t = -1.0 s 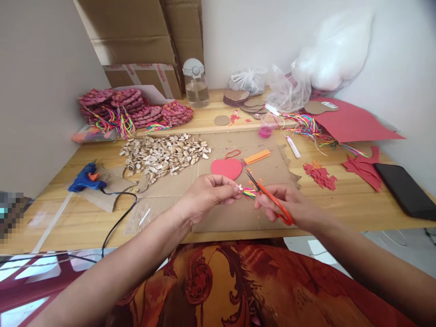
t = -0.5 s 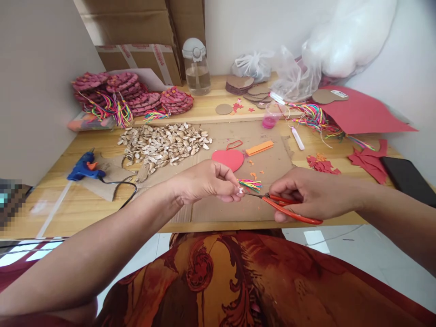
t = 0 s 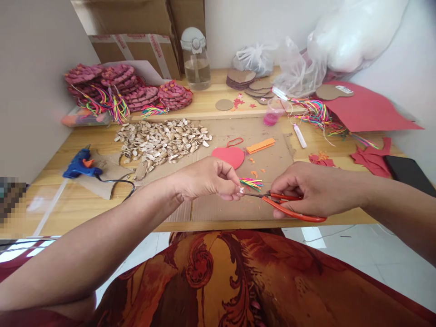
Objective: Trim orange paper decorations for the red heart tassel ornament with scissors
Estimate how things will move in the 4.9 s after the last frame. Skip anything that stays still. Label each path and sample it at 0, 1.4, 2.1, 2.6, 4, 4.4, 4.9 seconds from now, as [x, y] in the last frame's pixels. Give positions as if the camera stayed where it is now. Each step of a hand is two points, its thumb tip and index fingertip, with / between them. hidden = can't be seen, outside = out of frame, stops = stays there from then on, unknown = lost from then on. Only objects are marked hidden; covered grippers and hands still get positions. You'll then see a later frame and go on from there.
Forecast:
orange-handled scissors: [279, 202] [277, 200] [275, 198] [274, 196] [269, 200] stops
small white paper star: [241, 190] [241, 189] [239, 187] [235, 176] [237, 170] stops
left hand: [242, 192]/[245, 192] [241, 192]/[242, 190] [241, 191]/[240, 190] [239, 178]/[235, 179] [242, 173]/[237, 175] stops
right hand: [279, 215]/[293, 217] [269, 211]/[291, 213] [275, 201]/[298, 204] [268, 207]/[293, 202] [258, 204]/[281, 205] [257, 204]/[280, 204] [257, 203]/[273, 209]

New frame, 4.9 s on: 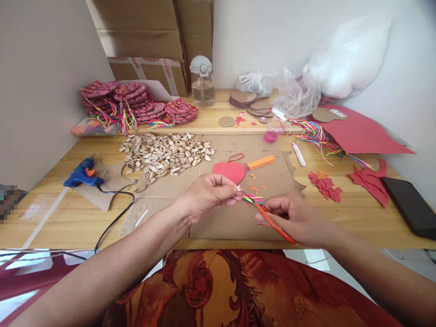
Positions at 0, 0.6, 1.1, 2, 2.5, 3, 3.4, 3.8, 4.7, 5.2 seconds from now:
orange-handled scissors: [268, 219] [270, 218] [273, 215] [263, 194] [279, 216] [282, 222] stops
small white paper star: [238, 188] [239, 189] [238, 188] [245, 201] [241, 205] [242, 212] stops
left hand: [243, 191]/[238, 192] [242, 191]/[237, 192] [241, 191]/[238, 193] [246, 204]/[244, 204] [241, 209]/[240, 208] [237, 216]/[242, 219] stops
right hand: [257, 223]/[274, 229] [260, 220]/[283, 224] [262, 222]/[271, 230] [248, 207]/[248, 205] [271, 230]/[280, 227] [278, 235]/[292, 238] [279, 234]/[291, 238] [278, 234]/[289, 237] [277, 229]/[291, 234] [276, 229]/[292, 235]

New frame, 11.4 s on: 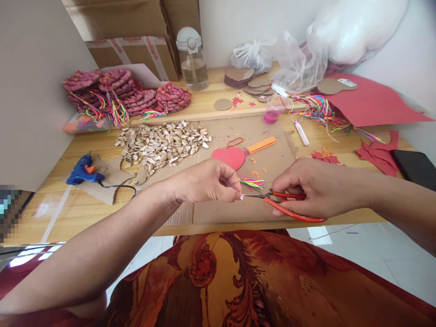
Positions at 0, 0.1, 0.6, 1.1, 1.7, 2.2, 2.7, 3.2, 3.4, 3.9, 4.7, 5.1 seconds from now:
orange-handled scissors: [280, 201] [280, 201] [280, 202] [275, 192] [256, 199] [258, 201] [257, 200] [263, 191] [263, 191] [263, 204] stops
small white paper star: [242, 196] [242, 196] [242, 198] [240, 177] [237, 168] [239, 171] [239, 170] [238, 170] [239, 173] [239, 177] stops
left hand: [239, 198]/[240, 199] [239, 198]/[240, 199] [241, 199]/[241, 200] [241, 178]/[237, 180] [239, 170]/[238, 173] [242, 173]/[239, 176] [244, 173]/[242, 177] [242, 171]/[240, 175] [242, 174]/[238, 178] [243, 180]/[238, 183] stops
right hand: [275, 212]/[304, 205] [275, 212]/[304, 205] [273, 211]/[296, 216] [262, 199]/[278, 203] [244, 199]/[250, 206] [247, 199]/[246, 207] [247, 197]/[247, 205] [252, 192]/[254, 201] [250, 194]/[253, 200] [249, 208]/[254, 212] [250, 203]/[254, 211] [252, 202]/[254, 211]

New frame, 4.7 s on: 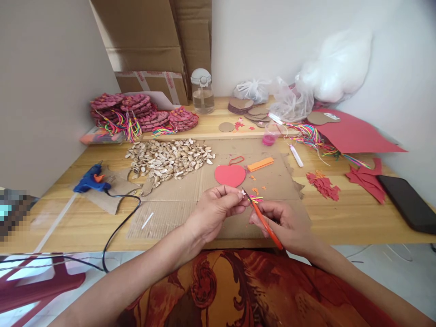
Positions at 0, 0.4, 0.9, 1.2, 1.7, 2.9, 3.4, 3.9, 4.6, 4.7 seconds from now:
orange-handled scissors: [263, 220] [264, 220] [264, 218] [267, 215] [265, 200] [258, 192] [274, 179] [278, 172] [263, 162] [263, 162]
small white paper star: [243, 193] [243, 192] [244, 191] [244, 192] [246, 199] [242, 194] [236, 173] [228, 170] hidden hidden
left hand: [245, 194]/[242, 198] [246, 194]/[242, 197] [246, 195]/[244, 196] [247, 194]/[243, 196] [249, 199]/[243, 203] [245, 196]/[243, 194] [238, 174]/[238, 171] [232, 171]/[230, 168] [222, 166]/[232, 167] [223, 167]/[232, 167]
right hand: [251, 218]/[255, 226] [252, 217]/[254, 226] [253, 217]/[256, 226] [255, 213]/[258, 224] [250, 208]/[251, 204] [244, 195]/[247, 199] [276, 179]/[282, 186] [277, 173]/[290, 183] [235, 175]/[227, 169] [236, 175]/[229, 170]

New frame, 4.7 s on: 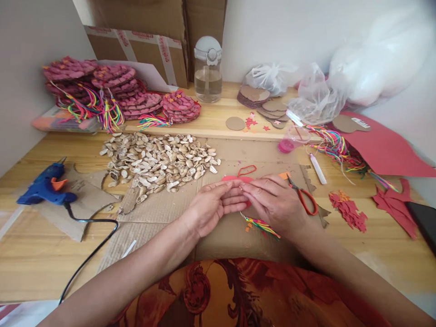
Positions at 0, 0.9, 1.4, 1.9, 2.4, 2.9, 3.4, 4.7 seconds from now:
small white paper star: hidden [245, 186] [245, 188] [246, 190] [247, 191] [249, 193] [250, 192] [262, 174]
small orange paper star: hidden hidden hidden hidden [246, 196] [244, 193] [244, 193] [228, 175]
left hand: [233, 183]/[245, 184] [237, 187]/[246, 182] [239, 188]/[248, 184] [243, 191]/[249, 184] [248, 196]/[247, 199] [246, 194]/[246, 198] [242, 195]/[244, 193] [229, 176]/[226, 178]
right hand: [250, 196]/[242, 188] [283, 289]/[274, 294] [256, 197]/[248, 192] [255, 192]/[254, 191] [248, 193]/[249, 199] [250, 190]/[252, 195] [251, 189]/[253, 193] [267, 171]/[263, 178]

